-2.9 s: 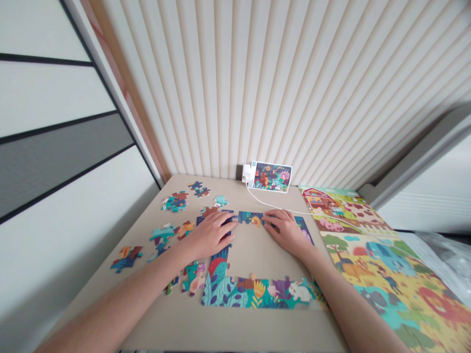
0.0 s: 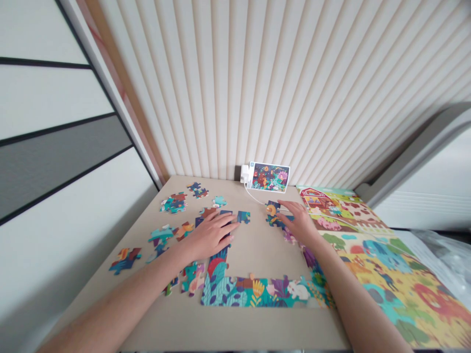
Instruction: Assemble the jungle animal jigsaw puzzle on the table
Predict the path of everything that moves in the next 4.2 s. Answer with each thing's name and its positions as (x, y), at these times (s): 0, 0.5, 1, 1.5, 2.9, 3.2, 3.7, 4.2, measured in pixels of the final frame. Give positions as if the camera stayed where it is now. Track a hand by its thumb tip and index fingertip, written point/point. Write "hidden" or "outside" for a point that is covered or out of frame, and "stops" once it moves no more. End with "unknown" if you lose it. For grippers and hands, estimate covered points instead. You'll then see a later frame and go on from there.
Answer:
teal and blue edge puzzle piece: (244, 217) (244, 217) (263, 220) (267, 218) (267, 219) (277, 218) (263, 219) (262, 218)
navy puzzle piece with orange animal: (272, 209) (276, 211) (277, 213) (276, 214) (278, 213) (265, 220) (248, 217) (250, 219)
left hand: (233, 236)/(242, 226) (248, 240)/(257, 229) (260, 226)/(265, 214) (263, 223)/(267, 217) (259, 218)/(267, 212) (259, 222)/(264, 203) (248, 221)/(253, 211) (250, 222)/(253, 216)
right hand: (279, 214)/(276, 202) (282, 215)/(280, 204) (284, 217)/(282, 206) (283, 218)/(281, 206) (285, 217)/(283, 204) (275, 224)/(271, 210) (269, 224)/(264, 214) (273, 225)/(266, 219)

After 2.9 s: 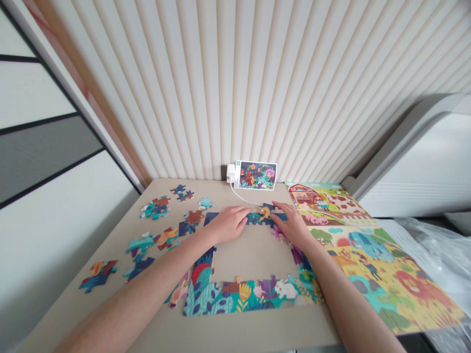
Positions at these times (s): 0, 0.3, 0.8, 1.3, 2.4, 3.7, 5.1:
navy puzzle piece with orange animal: (266, 212) (252, 220) (235, 219) stops
left hand: (247, 218)/(254, 212) (246, 223)/(250, 203) (235, 223)/(240, 211) (237, 223)/(240, 217) (239, 224)/(238, 219) (210, 202)/(216, 198) (191, 314)/(206, 291)
right hand: (272, 215)/(271, 202) (262, 223)/(258, 209) (256, 224)/(251, 214) (260, 224)/(253, 219) (260, 225)/(254, 222) (261, 225)/(254, 222) (264, 229)/(257, 222)

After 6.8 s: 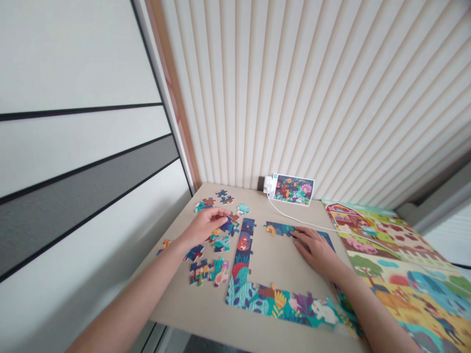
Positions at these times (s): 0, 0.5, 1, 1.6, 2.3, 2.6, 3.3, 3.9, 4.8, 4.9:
dark blue edge puzzle piece: (230, 227) (261, 226) (262, 226) (256, 224) (257, 224) (258, 224) stops
left hand: (229, 219)/(231, 216) (269, 219)/(272, 218) (244, 225)/(250, 224) (246, 232)/(256, 230) (246, 233)/(257, 231) (246, 233)/(257, 232) (246, 234)/(257, 231) (246, 236)/(262, 231) stops
right hand: (298, 242)/(290, 234) (298, 242)/(290, 234) (274, 235)/(268, 226) (261, 230)/(257, 221) (263, 230)/(259, 218) (263, 230)/(259, 216) (263, 230)/(261, 215) (270, 232)/(266, 220) stops

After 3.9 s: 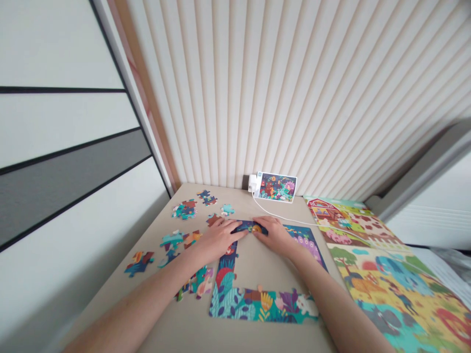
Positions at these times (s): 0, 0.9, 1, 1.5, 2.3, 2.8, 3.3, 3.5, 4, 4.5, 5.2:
pink and teal puzzle piece: (202, 281) (202, 281) (202, 281) (202, 281) (202, 281) (202, 281) (202, 281) (202, 281) (204, 277) (202, 271) (306, 264)
left hand: (231, 238)/(248, 232) (229, 241)/(248, 233) (229, 240)/(249, 232) (230, 238)/(250, 231) (235, 293)/(247, 285) (238, 313)/(252, 299) (238, 323)/(250, 309) (219, 308)/(230, 290) (194, 284)/(202, 266) (198, 282)/(203, 258) (311, 270)/(306, 259)
right hand: (255, 232)/(251, 220) (256, 232)/(251, 219) (256, 231)/(252, 218) (257, 229)/(254, 219) (323, 259)/(314, 251) (321, 261)/(312, 252) (340, 260)/(334, 251) (340, 261)/(333, 252) (339, 262)/(330, 254) (339, 263)/(330, 256) (336, 264)/(326, 258)

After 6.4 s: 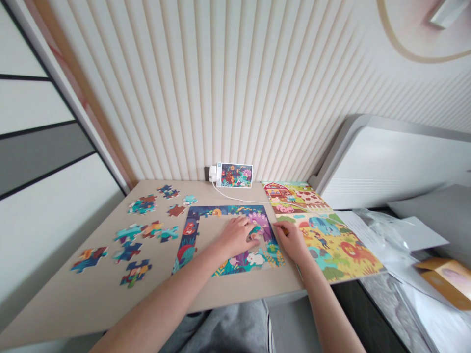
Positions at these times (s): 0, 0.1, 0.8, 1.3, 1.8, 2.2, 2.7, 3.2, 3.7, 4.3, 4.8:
left hand: (259, 241)/(258, 229) (258, 238)/(259, 229) (256, 237)/(253, 232) (255, 232)/(259, 229) (256, 229)/(260, 226) (255, 227)/(261, 226) (261, 241)/(254, 232) (252, 238)/(257, 232) (250, 230)/(257, 228) (256, 237)/(257, 227) (255, 236)/(258, 230)

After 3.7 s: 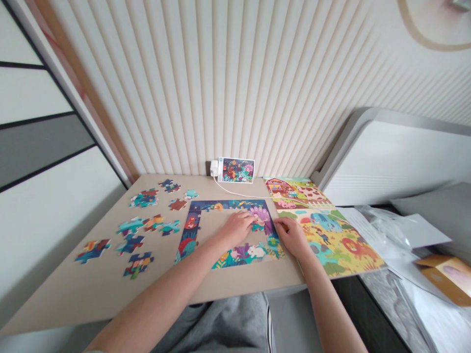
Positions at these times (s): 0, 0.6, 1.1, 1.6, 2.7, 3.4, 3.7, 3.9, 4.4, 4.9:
left hand: (251, 225)/(258, 223) (257, 231)/(258, 222) (257, 231)/(259, 225) (255, 228)/(262, 223) (257, 228)/(265, 223) (254, 229)/(264, 225) (255, 229)/(260, 224) (254, 229)/(253, 225) (252, 234)/(252, 228) (137, 245)/(142, 232)

